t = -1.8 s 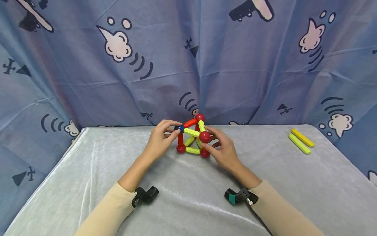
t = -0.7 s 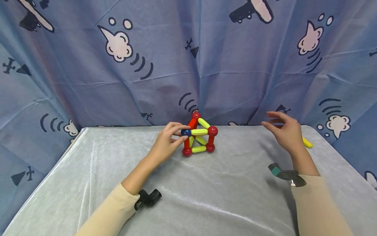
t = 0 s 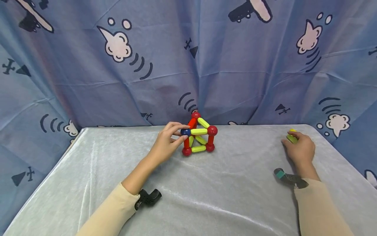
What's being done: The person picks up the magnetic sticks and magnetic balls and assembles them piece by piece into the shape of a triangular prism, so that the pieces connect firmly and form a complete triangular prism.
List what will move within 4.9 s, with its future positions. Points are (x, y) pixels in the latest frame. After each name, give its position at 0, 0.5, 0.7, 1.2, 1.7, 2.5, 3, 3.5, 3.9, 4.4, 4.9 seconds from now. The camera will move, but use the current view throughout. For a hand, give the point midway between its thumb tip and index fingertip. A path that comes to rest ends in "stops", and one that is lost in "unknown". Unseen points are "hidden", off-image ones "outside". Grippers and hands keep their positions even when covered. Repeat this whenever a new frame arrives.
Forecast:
long lime-green magnetic stick: (293, 140) (288, 135) (282, 128) (263, 117) (203, 137) (202, 143) (203, 146) (202, 142) (208, 141) hidden hidden
left hand: (195, 132) (195, 132) (195, 132) (195, 132) (195, 133) (198, 135) (198, 135) (199, 135) (202, 137) (205, 137) (195, 131)
right hand: (294, 135) (292, 130) (286, 123) (264, 107) (207, 136) (203, 142) (215, 135) (212, 141) (221, 131) (221, 124) (216, 130)

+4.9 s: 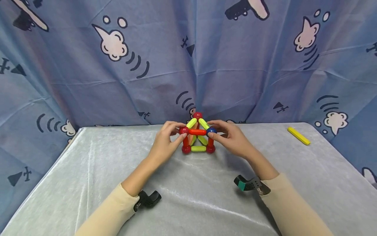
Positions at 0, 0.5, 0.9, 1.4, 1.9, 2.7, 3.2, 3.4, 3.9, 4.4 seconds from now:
long yellow magnetic stick: (299, 136) (299, 136) (295, 133) (290, 135) (265, 113) (210, 134) (203, 140) stops
right hand: (213, 129) (260, 117) (300, 129) (299, 134) (271, 112) (216, 135) (206, 142) (206, 142) (208, 141) (204, 140)

